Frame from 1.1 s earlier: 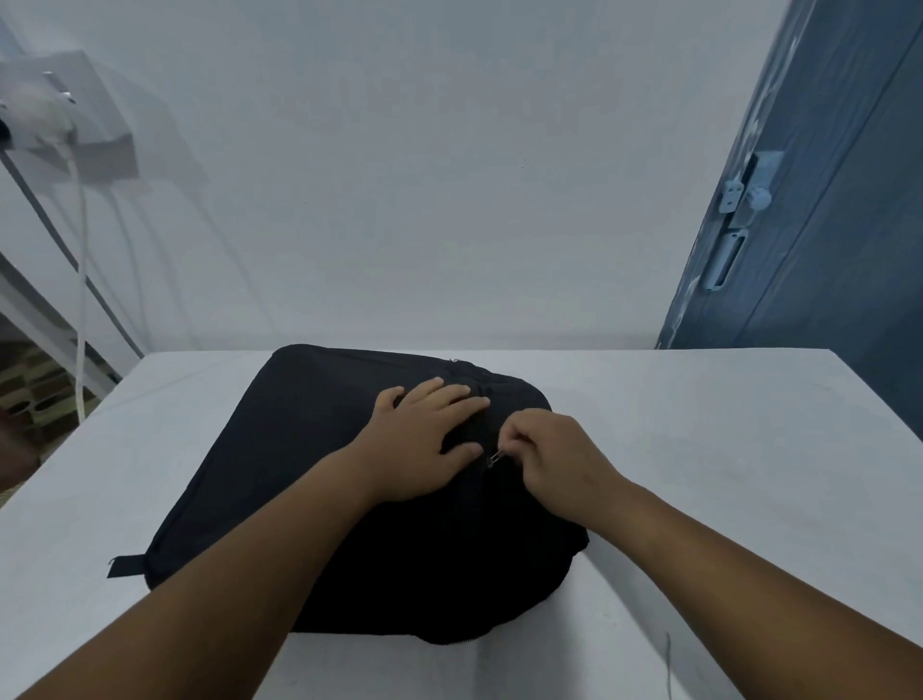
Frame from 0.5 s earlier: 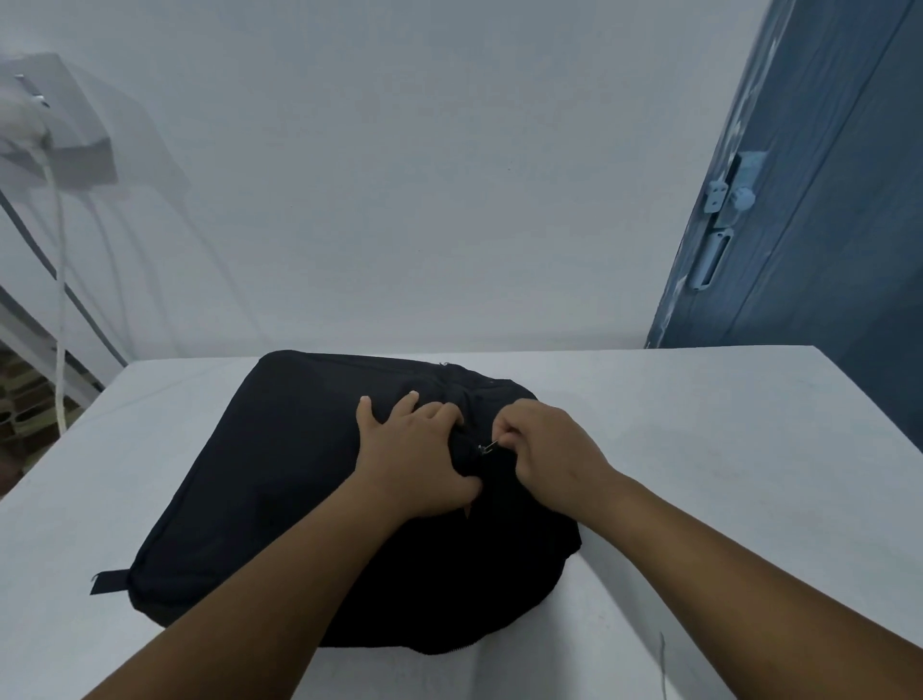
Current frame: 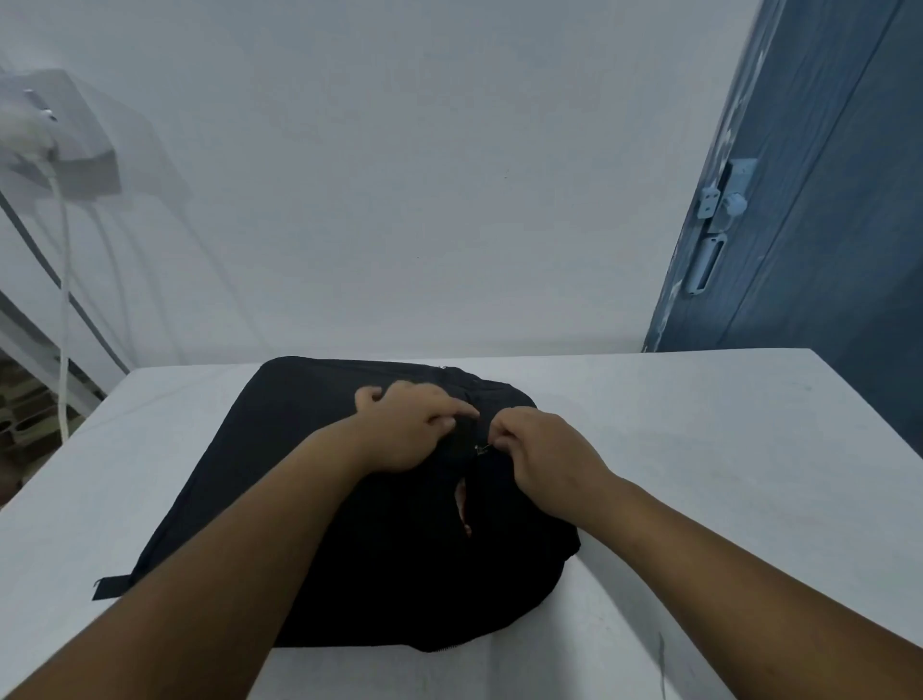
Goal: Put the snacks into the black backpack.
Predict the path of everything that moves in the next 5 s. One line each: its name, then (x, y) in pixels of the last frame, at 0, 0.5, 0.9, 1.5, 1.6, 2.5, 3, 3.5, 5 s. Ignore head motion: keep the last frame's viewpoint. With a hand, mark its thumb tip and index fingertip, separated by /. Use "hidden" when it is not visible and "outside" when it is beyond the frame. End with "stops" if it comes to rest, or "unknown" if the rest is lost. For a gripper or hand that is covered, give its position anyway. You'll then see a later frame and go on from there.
black backpack: (368, 505) (369, 491) (366, 503) (397, 487) (402, 486) (390, 486) (364, 494) (386, 506) (371, 515)
left hand: (452, 418)/(484, 415) (432, 394)/(449, 403) (447, 422)/(466, 394) (431, 356)/(437, 359) (436, 361)/(434, 369) (442, 365)/(445, 367) (560, 440)/(567, 456) (576, 514)/(569, 567) (250, 520)/(235, 535)
right hand: (506, 440)/(497, 451) (518, 478)/(483, 483) (493, 504)/(487, 508) (471, 366)/(442, 359) (461, 375)/(433, 375) (605, 457)/(591, 470) (606, 529)/(589, 534) (592, 554)/(579, 545) (552, 533)/(569, 559)

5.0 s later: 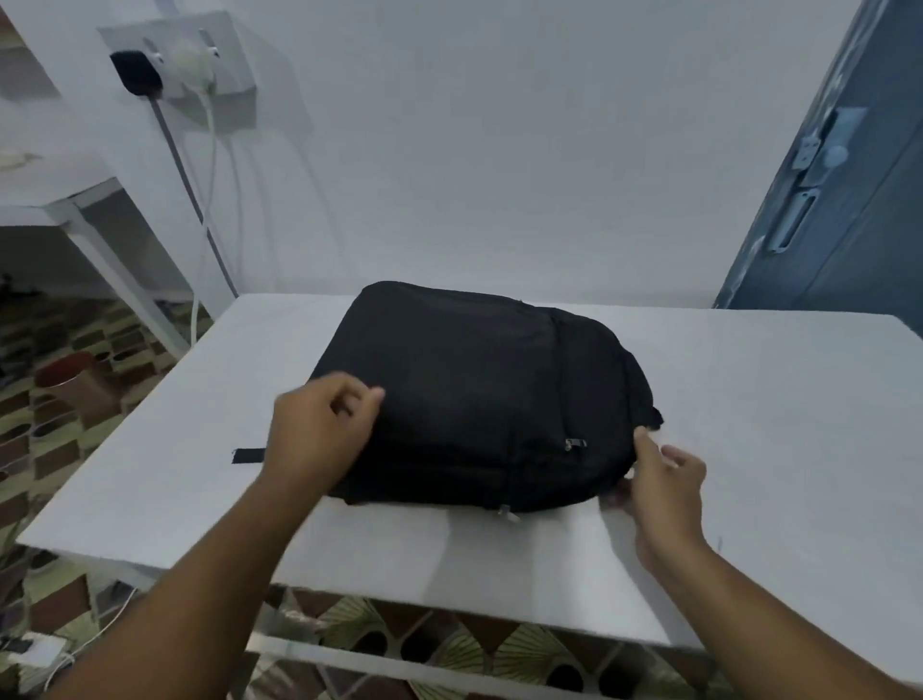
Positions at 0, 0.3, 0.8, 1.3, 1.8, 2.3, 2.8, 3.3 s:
black backpack: (476, 400) (463, 405) (484, 407) (495, 392) (529, 327) (544, 167) (548, 196) (542, 197)
left hand: (382, 391)/(368, 402) (370, 380)/(336, 381) (405, 366)/(384, 399) (433, 329)/(430, 366) (452, 307)/(452, 293) (461, 219)/(450, 176) (476, 181)/(457, 193) (463, 173)/(464, 217)
right hand: (631, 430)/(643, 457) (503, 451)/(513, 460) (569, 378)/(584, 387) (573, 336)/(595, 354) (596, 300)/(632, 265) (603, 206)/(640, 152) (608, 210)/(615, 206) (633, 174)/(609, 200)

